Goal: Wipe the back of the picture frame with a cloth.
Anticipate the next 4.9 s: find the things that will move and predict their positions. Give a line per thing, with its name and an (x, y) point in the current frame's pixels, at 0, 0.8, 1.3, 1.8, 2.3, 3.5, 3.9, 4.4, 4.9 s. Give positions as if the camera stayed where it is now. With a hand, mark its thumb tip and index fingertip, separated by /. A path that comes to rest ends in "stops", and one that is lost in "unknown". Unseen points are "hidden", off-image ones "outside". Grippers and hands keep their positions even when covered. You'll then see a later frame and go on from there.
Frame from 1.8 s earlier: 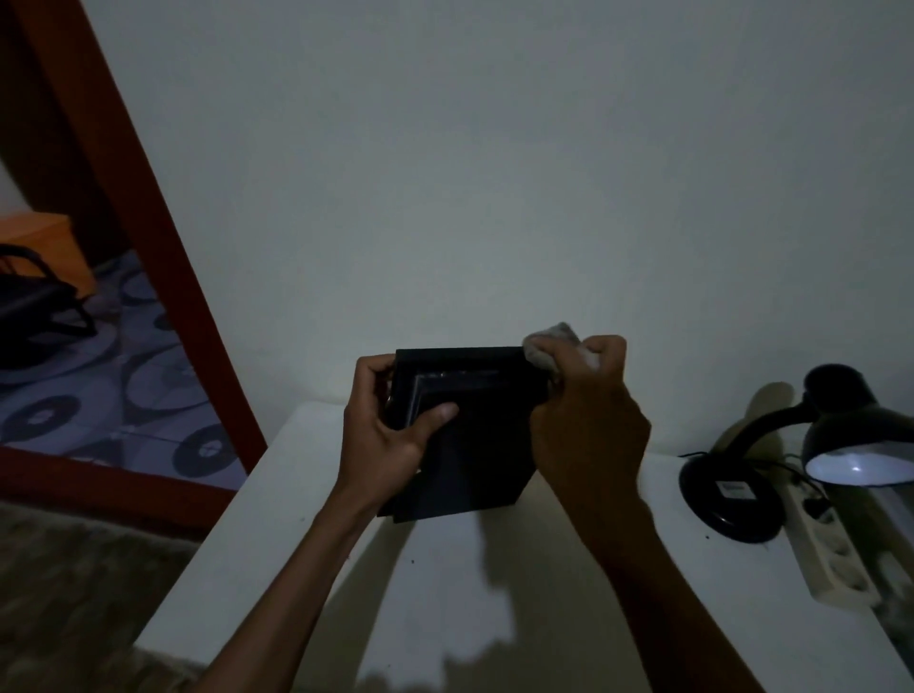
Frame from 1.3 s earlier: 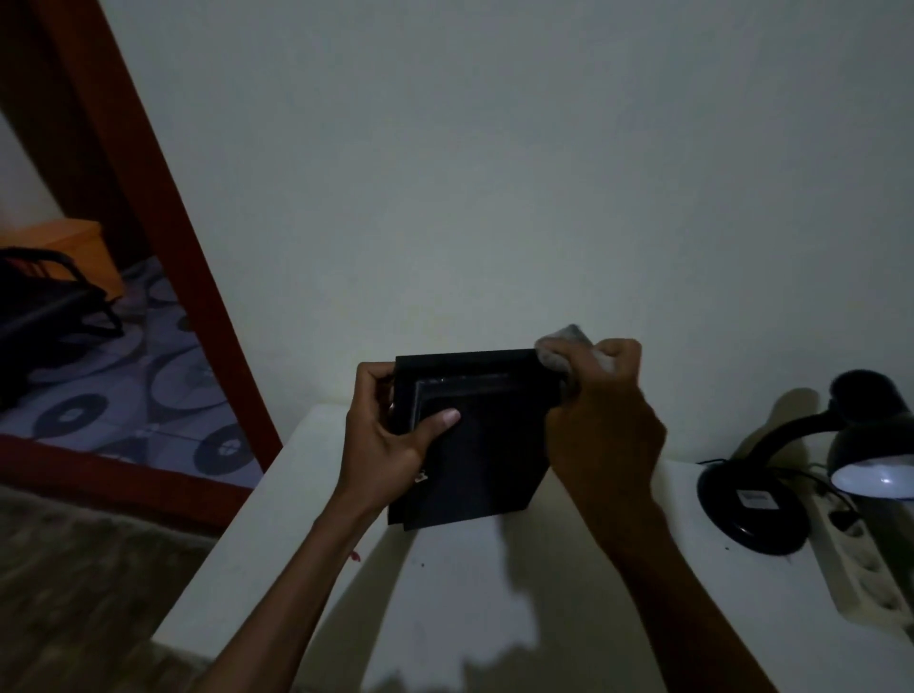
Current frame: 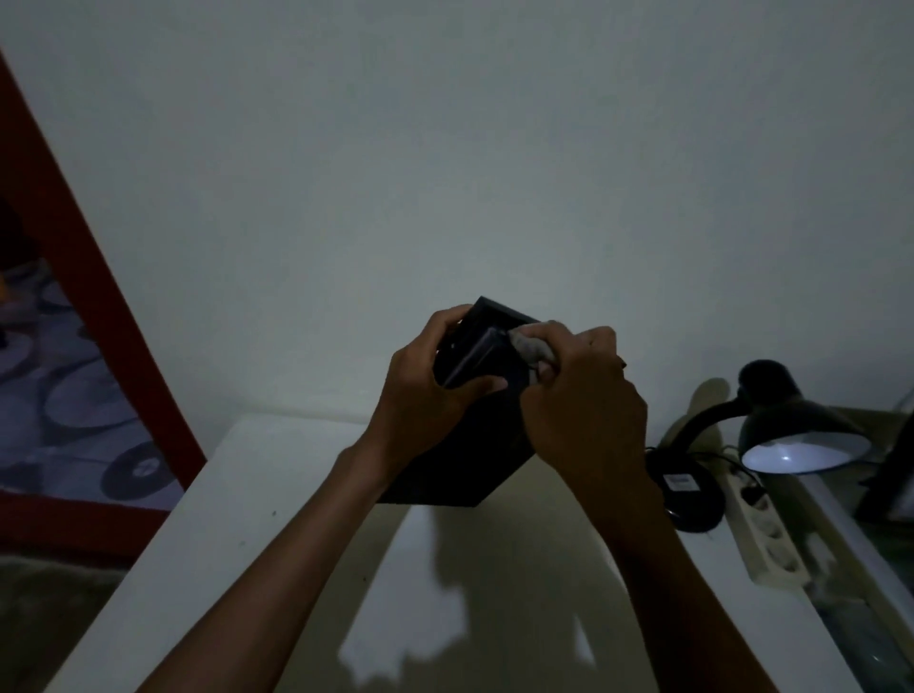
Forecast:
black picture frame: (464, 414) (429, 422) (442, 455) (453, 453) (448, 452) (448, 452) (465, 450) (469, 455) (461, 454)
grey cloth: (536, 353) (553, 400) (572, 450) (558, 426) (476, 410) (486, 416) (559, 411) (537, 409) (399, 427)
left hand: (502, 380)/(477, 311) (447, 417)/(447, 367) (468, 439)/(477, 390) (481, 444)/(481, 389) (440, 440)/(435, 389) (437, 444)/(432, 393) (447, 443)/(442, 393) (441, 447)/(427, 390) (385, 450)/(366, 400)
right hand: (534, 368)/(524, 331) (543, 382)/(539, 366) (555, 432)/(564, 421) (559, 437)/(549, 420) (481, 434)/(472, 405) (482, 439)/(486, 407) (564, 431)/(553, 405) (547, 428)/(522, 397) (397, 448)/(402, 416)

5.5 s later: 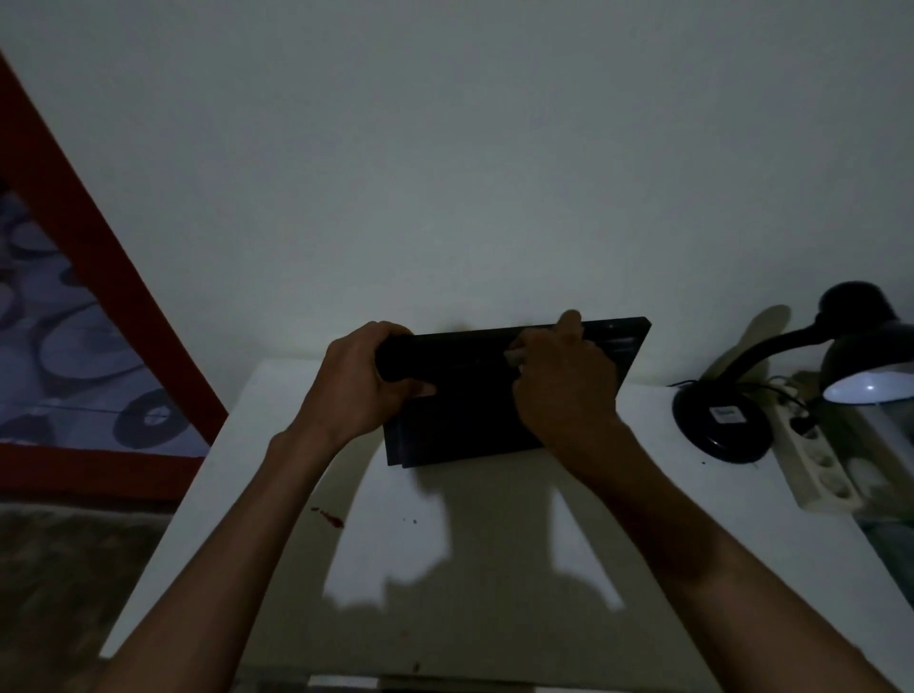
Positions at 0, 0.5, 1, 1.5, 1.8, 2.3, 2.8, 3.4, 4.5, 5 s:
black picture frame: (503, 394) (505, 392) (513, 387) (514, 384) (523, 382) (524, 385) (525, 387) (539, 389) (547, 403) (603, 366)
grey cloth: (520, 353) (399, 361) (405, 353) (492, 349) (504, 343) (586, 340) (680, 346) (672, 366) (657, 387) (769, 318)
left hand: (431, 387)/(413, 340) (397, 386)/(409, 338) (402, 381)/(407, 335) (419, 382)/(408, 331) (421, 383)/(415, 326) (472, 382)/(478, 319) (476, 383)/(478, 323) (460, 381)/(471, 331) (578, 420)/(593, 363) (569, 360)/(541, 303)
right hand: (521, 364)/(524, 346) (403, 383)/(403, 347) (407, 364)/(413, 339) (490, 368)/(491, 340) (504, 368)/(510, 341) (591, 340)/(583, 327) (675, 336)/(676, 321) (637, 378)/(641, 347) (624, 396)/(629, 375) (732, 303)/(747, 271)

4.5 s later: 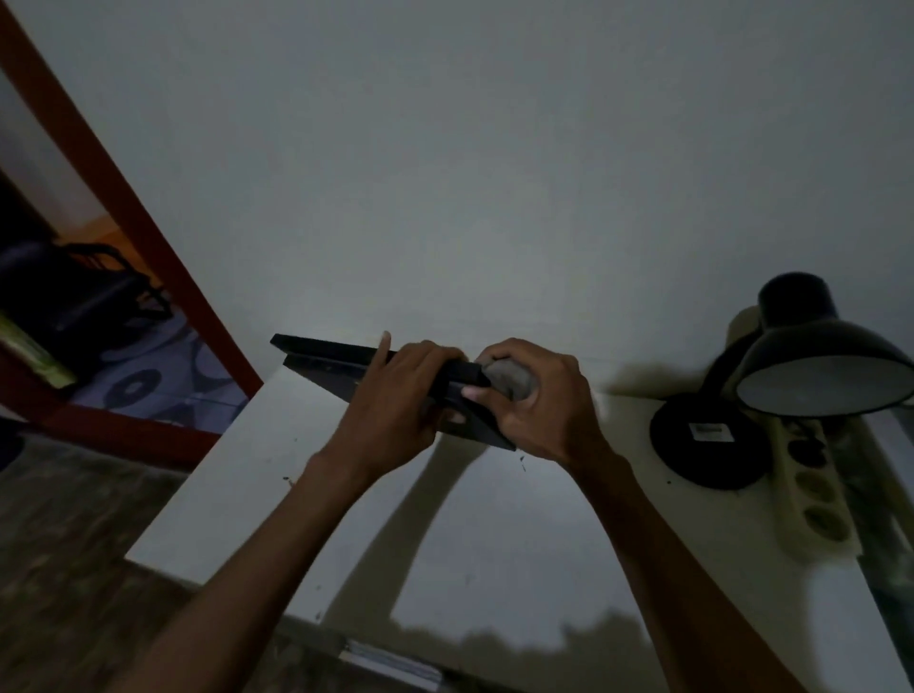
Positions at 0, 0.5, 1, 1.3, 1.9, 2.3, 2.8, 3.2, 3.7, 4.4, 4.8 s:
black picture frame: (400, 389) (425, 354) (439, 362) (432, 363) (412, 357) (376, 366) (371, 364) (357, 359) (363, 359) (373, 369) (369, 373)
grey cloth: (507, 380) (564, 308) (572, 368) (551, 358) (416, 322) (358, 305) (294, 349) (259, 305) (319, 316) (376, 329) (393, 354)
left hand: (450, 410)/(459, 357) (385, 347)/(355, 298) (379, 358)/(353, 310) (366, 358)/(345, 318) (361, 355)/(335, 283) (315, 353)/(294, 299) (305, 364)/(292, 309) (294, 350)/(282, 304) (307, 358)/(292, 314) (306, 368)/(280, 326) (299, 380)/(276, 341)
right hand: (466, 386)/(482, 368) (512, 294)/(546, 264) (516, 381)/(555, 312) (494, 372)/(518, 323) (387, 364)/(392, 308) (319, 324)/(336, 274) (302, 369)/(290, 347) (261, 318)/(244, 291) (318, 331)/(307, 299) (385, 364)/(370, 315) (401, 385)/(396, 342)

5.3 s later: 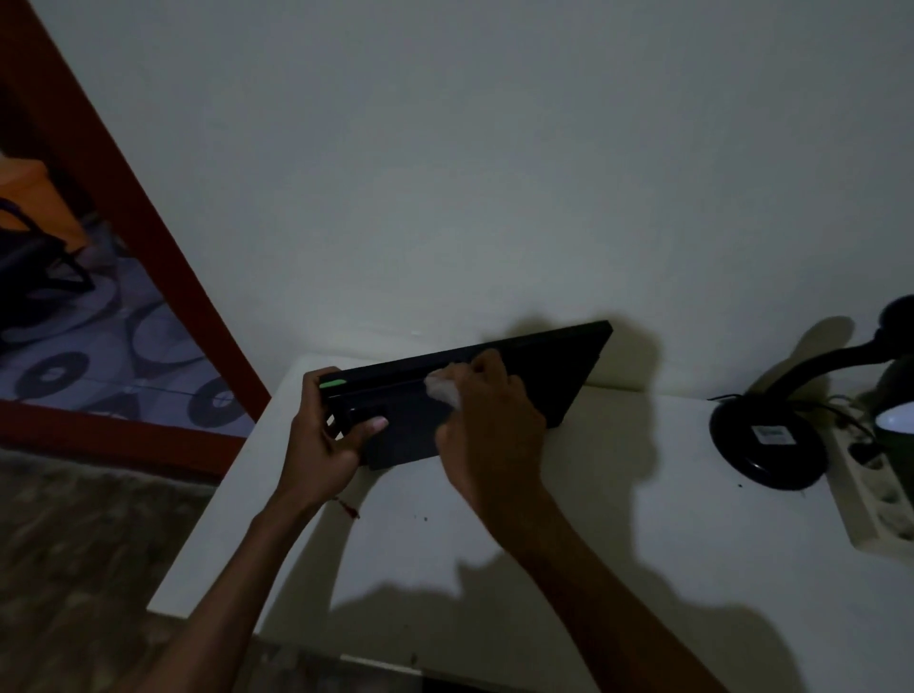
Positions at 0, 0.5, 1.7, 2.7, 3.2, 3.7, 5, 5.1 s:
black picture frame: (463, 400) (454, 399) (464, 395) (463, 395) (462, 390) (461, 390) (478, 388) (479, 389)
grey cloth: (444, 387) (382, 366) (458, 363) (456, 388) (541, 353) (549, 351) (595, 321) (567, 328)
left hand: (384, 416)/(354, 374) (380, 424)/(338, 357) (377, 418)/(357, 367) (415, 408)/(408, 346) (419, 394)/(404, 338) (418, 396)/(403, 339) (499, 355)/(482, 322) (502, 351)/(483, 323)
right hand: (452, 416)/(436, 371) (382, 406)/(373, 350) (471, 419)/(448, 356) (460, 432)/(447, 371) (558, 387)/(537, 345) (561, 391)/(538, 342) (605, 354)/(589, 306) (586, 361)/(566, 313)

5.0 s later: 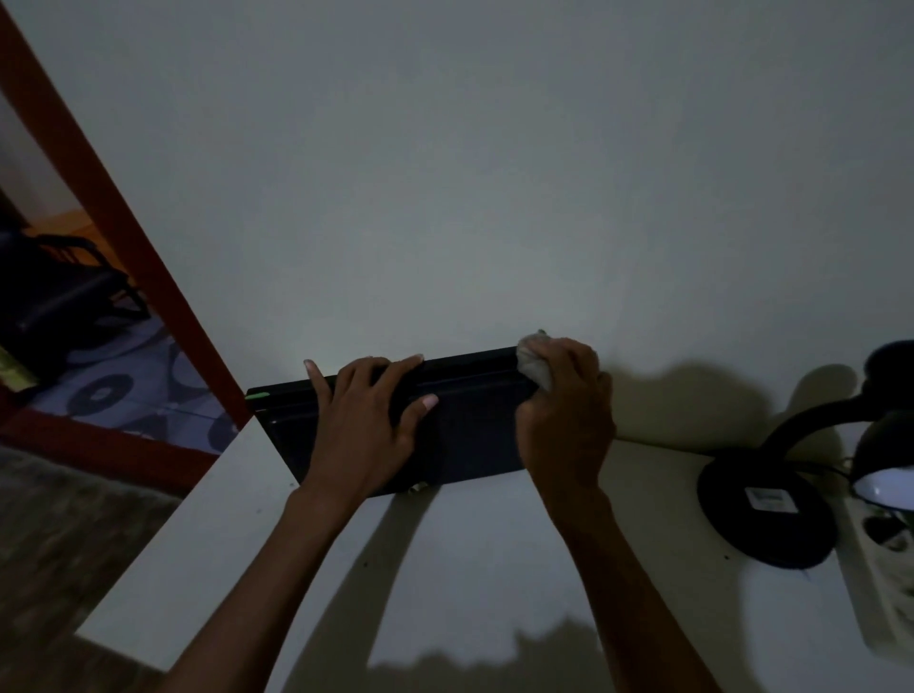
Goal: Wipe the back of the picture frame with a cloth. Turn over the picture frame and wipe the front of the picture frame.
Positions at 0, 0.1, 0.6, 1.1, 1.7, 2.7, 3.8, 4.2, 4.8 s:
black picture frame: (411, 426) (411, 427) (406, 423) (401, 428) (408, 485) (419, 513) stops
grey cloth: (536, 360) (504, 366) (546, 384) (560, 422) (574, 485) (573, 523) (565, 485) (521, 458) (532, 462)
left hand: (429, 392)/(419, 356) (432, 387)/(421, 357) (424, 368)/(421, 352) (526, 401)/(519, 346) (533, 484)/(547, 445) (509, 595)/(521, 570) (498, 559)/(499, 531) (494, 541)/(476, 422) (490, 581)/(482, 443)
right hand: (547, 395)/(528, 344) (525, 402)/(501, 350) (554, 374)/(551, 352) (567, 411)/(558, 409) (544, 428)/(540, 454) (542, 522)/(555, 501) (552, 480)/(553, 456) (540, 494)/(506, 461) (562, 505)/(525, 461)

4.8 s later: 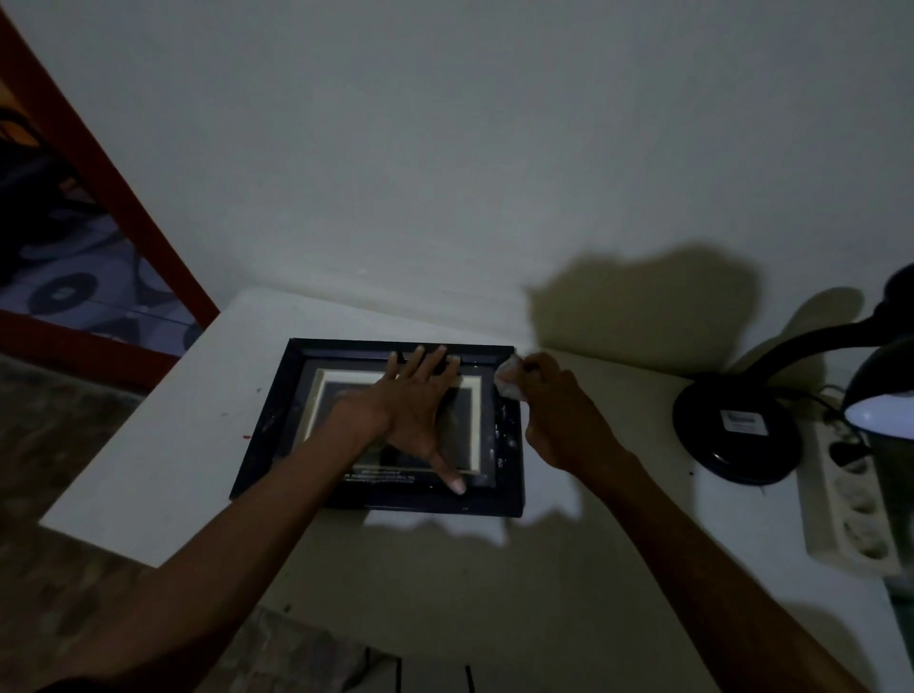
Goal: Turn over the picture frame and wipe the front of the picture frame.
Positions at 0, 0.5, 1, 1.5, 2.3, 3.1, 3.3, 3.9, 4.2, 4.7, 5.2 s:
grey cloth: (510, 377) (516, 420) (515, 418) (513, 409) (507, 449) (415, 383) (416, 345) (458, 375) (470, 379) (482, 383) (467, 367)
left hand: (458, 488)/(459, 356) (454, 507)/(467, 366) (463, 501)/(468, 387) (455, 528)/(483, 498) (453, 519)/(479, 497) (422, 377)/(424, 368) (418, 358)/(421, 325) (439, 397)/(464, 366) (448, 398)/(473, 366) (460, 401)/(483, 371) (458, 386)/(480, 358)
right hand: (537, 420)/(503, 376) (542, 454)/(508, 420) (533, 453)/(508, 415) (534, 457)/(506, 413) (524, 490)/(496, 463) (466, 398)/(468, 340) (516, 377)/(524, 347) (502, 394)/(513, 368) (501, 394)/(517, 368) (504, 405)/(514, 382) (510, 399)/(516, 373)

